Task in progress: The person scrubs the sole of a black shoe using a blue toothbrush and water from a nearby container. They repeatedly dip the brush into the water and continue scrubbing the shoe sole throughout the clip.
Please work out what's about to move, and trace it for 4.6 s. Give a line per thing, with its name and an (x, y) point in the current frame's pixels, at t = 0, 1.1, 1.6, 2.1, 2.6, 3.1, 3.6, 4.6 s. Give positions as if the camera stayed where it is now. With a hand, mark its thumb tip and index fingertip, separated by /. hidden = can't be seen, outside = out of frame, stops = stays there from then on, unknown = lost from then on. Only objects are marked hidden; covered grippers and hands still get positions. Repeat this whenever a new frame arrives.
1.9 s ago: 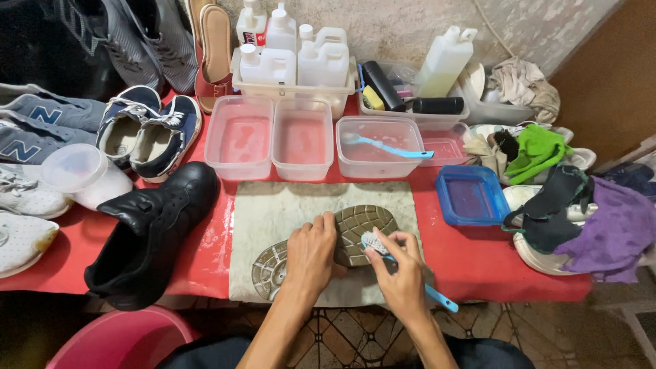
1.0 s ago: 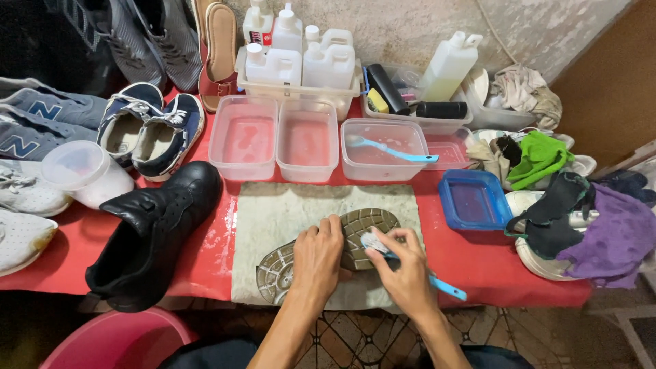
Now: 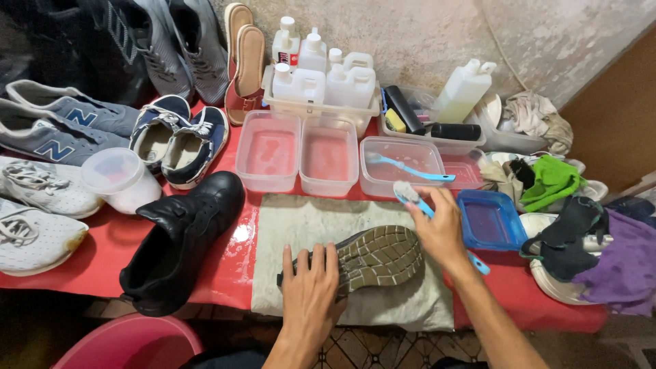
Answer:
blue toothbrush with large white head: (441, 228) (443, 210) (480, 212) (488, 195) (489, 192) (437, 283) (431, 312) (432, 303)
right hand: (410, 204)/(414, 191) (423, 182)/(426, 171) (457, 185)/(465, 176) (454, 179)/(452, 173) (459, 174)/(458, 165) (394, 266)/(397, 243) (400, 294)/(404, 272) (395, 288)/(397, 264)

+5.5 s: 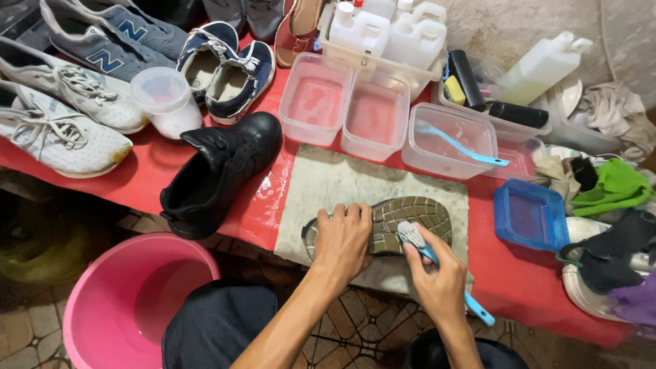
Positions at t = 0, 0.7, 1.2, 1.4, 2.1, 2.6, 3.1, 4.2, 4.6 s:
blue toothbrush with large white head: (445, 273) (441, 274) (458, 293) (444, 265) (453, 285) (423, 271) (420, 261) (430, 281) (427, 298)
right hand: (404, 246)/(414, 227) (407, 249)/(414, 229) (426, 269)/(433, 247) (409, 241)/(415, 222) (415, 260)/(423, 240) (382, 240)/(392, 220) (386, 225)/(394, 207) (397, 253)/(407, 230) (400, 265)/(412, 243)

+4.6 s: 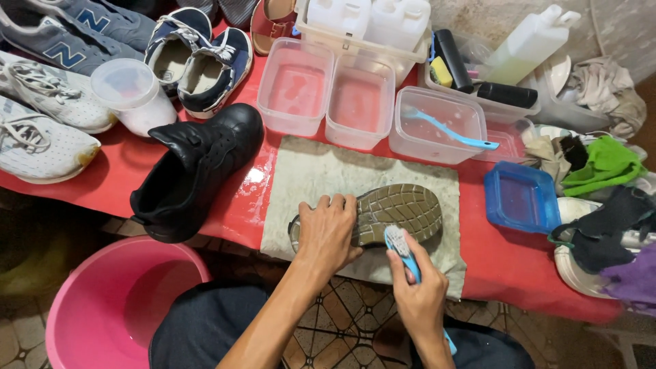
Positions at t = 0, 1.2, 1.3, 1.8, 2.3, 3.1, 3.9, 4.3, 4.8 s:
blue toothbrush with large white head: (419, 288) (418, 272) (411, 261) (435, 287) (428, 288) (415, 259) (401, 268) (400, 265) (409, 264)
left hand: (362, 250)/(348, 201) (363, 251)/(346, 202) (362, 250)/(346, 201) (363, 251)/(347, 200) (355, 258)/(350, 191) (343, 263)/(334, 201) stops
right hand: (390, 255)/(403, 233) (380, 241)/(390, 216) (373, 228)/(383, 205) (401, 252)/(410, 231) (395, 252)/(405, 236) (376, 228)/(390, 210) (362, 238)/(375, 219) (361, 235)/(374, 217) (372, 230)/(386, 215)

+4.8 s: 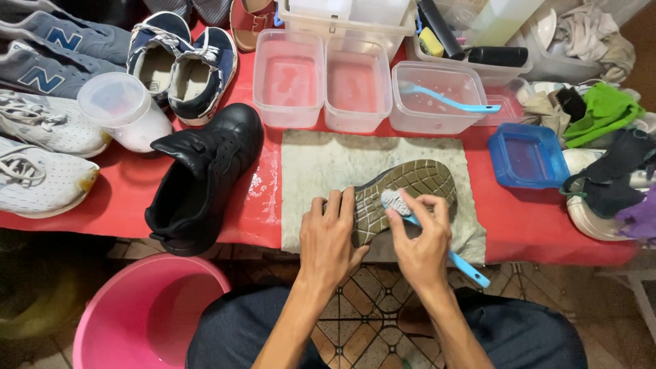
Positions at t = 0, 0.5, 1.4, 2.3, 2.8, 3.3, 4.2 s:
blue toothbrush with large white head: (435, 238) (439, 244) (439, 236) (440, 232) (446, 223) (436, 225) (415, 243)
right hand: (392, 211)/(403, 193) (398, 220)/(410, 197) (396, 211)/(407, 189) (400, 209)/(410, 186) (403, 216)/(407, 188) (390, 204)/(399, 180) (374, 217)/(391, 196)

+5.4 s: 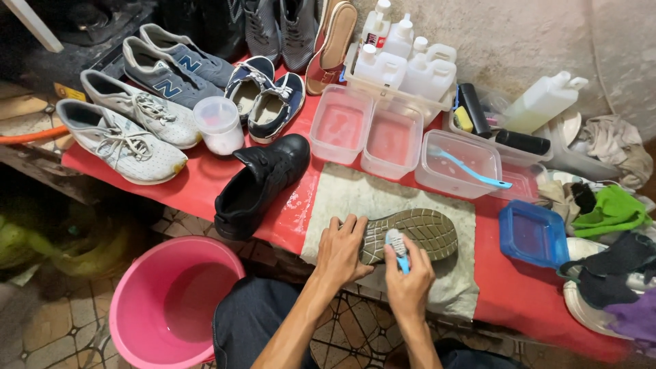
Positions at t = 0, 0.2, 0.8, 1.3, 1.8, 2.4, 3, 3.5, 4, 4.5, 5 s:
blue toothbrush with large white head: (407, 277) (408, 277) (410, 276) (408, 269) (406, 273) (433, 278) (410, 280) (487, 197) (484, 187) (491, 188) (490, 205)
right hand: (388, 249)/(402, 236) (387, 251)/(402, 236) (391, 249)/(406, 234) (386, 244)/(401, 229) (386, 245)/(404, 230) (412, 249)/(430, 236) (388, 252)/(405, 234) (466, 175)/(474, 152) (460, 166)/(465, 157) (472, 162)/(476, 151) (480, 181)/(486, 169)

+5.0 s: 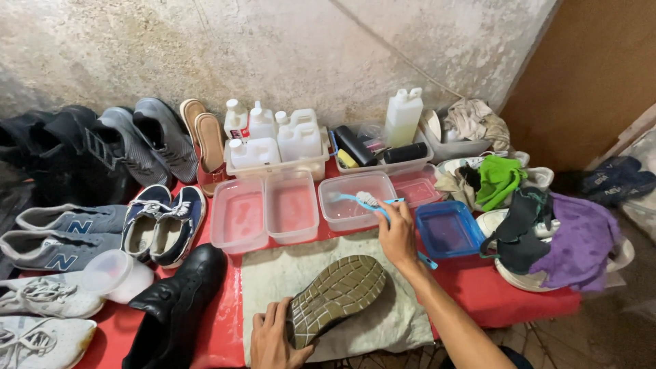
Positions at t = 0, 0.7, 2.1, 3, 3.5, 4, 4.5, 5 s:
blue toothbrush with large white head: (397, 230) (443, 189) (359, 342) (354, 350) (355, 351) (350, 341) (339, 319) (334, 341)
left hand: (314, 348)/(291, 298) (286, 318)/(292, 299) (314, 359)/(282, 314) (311, 349)/(279, 304) stops
right hand: (378, 213)/(378, 199) (413, 198)/(410, 194) (328, 327)/(329, 299) (327, 332)/(332, 306) (333, 334)/(338, 308) (328, 327)/(335, 300) (312, 303)/(318, 280) (310, 323)/(314, 302)

